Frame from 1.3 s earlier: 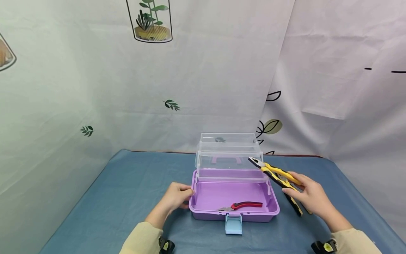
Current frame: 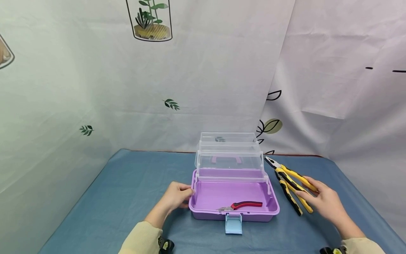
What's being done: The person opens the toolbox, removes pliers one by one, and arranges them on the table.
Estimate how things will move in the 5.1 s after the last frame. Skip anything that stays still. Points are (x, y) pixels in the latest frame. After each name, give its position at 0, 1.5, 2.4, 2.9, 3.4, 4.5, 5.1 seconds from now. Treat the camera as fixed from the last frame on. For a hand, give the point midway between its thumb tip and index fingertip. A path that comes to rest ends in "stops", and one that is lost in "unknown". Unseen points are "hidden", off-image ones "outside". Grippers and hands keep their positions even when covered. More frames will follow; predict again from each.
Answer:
yellow and black pliers: (289, 174) (300, 176) (304, 178) (305, 180) (304, 182) (302, 183) (302, 184)
right hand: (300, 186) (313, 190) (317, 190) (318, 191) (317, 192) (313, 195) unknown

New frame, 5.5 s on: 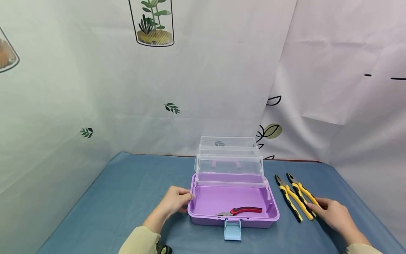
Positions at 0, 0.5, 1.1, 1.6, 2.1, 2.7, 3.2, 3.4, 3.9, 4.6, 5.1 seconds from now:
right hand: (311, 203) (311, 203) (301, 193) (287, 190) (275, 192) (266, 200) (260, 199) (257, 198) (249, 202) (245, 204) (242, 208)

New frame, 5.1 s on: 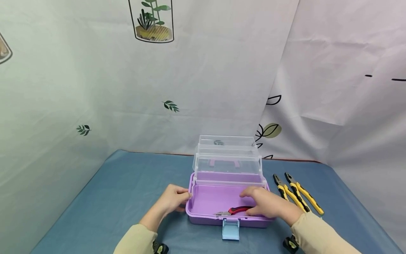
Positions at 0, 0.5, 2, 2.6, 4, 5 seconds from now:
red and black pliers: (238, 210) (238, 210) (234, 208) (233, 207) (236, 201) (236, 197)

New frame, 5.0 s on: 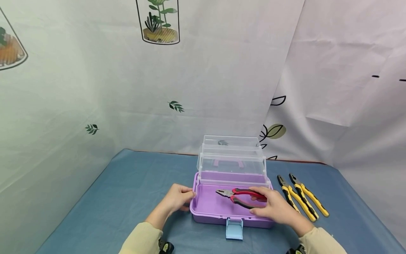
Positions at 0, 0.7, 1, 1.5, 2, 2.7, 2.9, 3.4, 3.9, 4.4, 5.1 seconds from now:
red and black pliers: (240, 196) (245, 190) (247, 189) (254, 188) (261, 186) (271, 185) (272, 184) (278, 184) (286, 184) (295, 183) (305, 183)
right hand: (247, 202) (252, 198) (254, 198) (261, 196) (269, 195) (278, 194) (281, 193) (287, 193) (294, 193) (303, 194) (313, 194)

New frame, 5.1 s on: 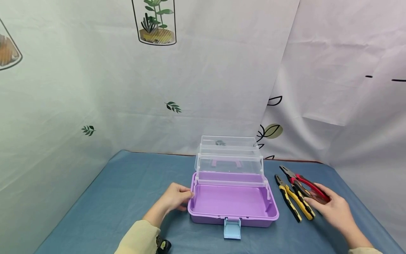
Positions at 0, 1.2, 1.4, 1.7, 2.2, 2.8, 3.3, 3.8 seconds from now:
red and black pliers: (301, 182) (313, 184) (314, 184) (315, 185) (316, 185) (315, 187) stops
right hand: (310, 193) (322, 195) (323, 194) (325, 194) (326, 194) (325, 195) (324, 196) (323, 200)

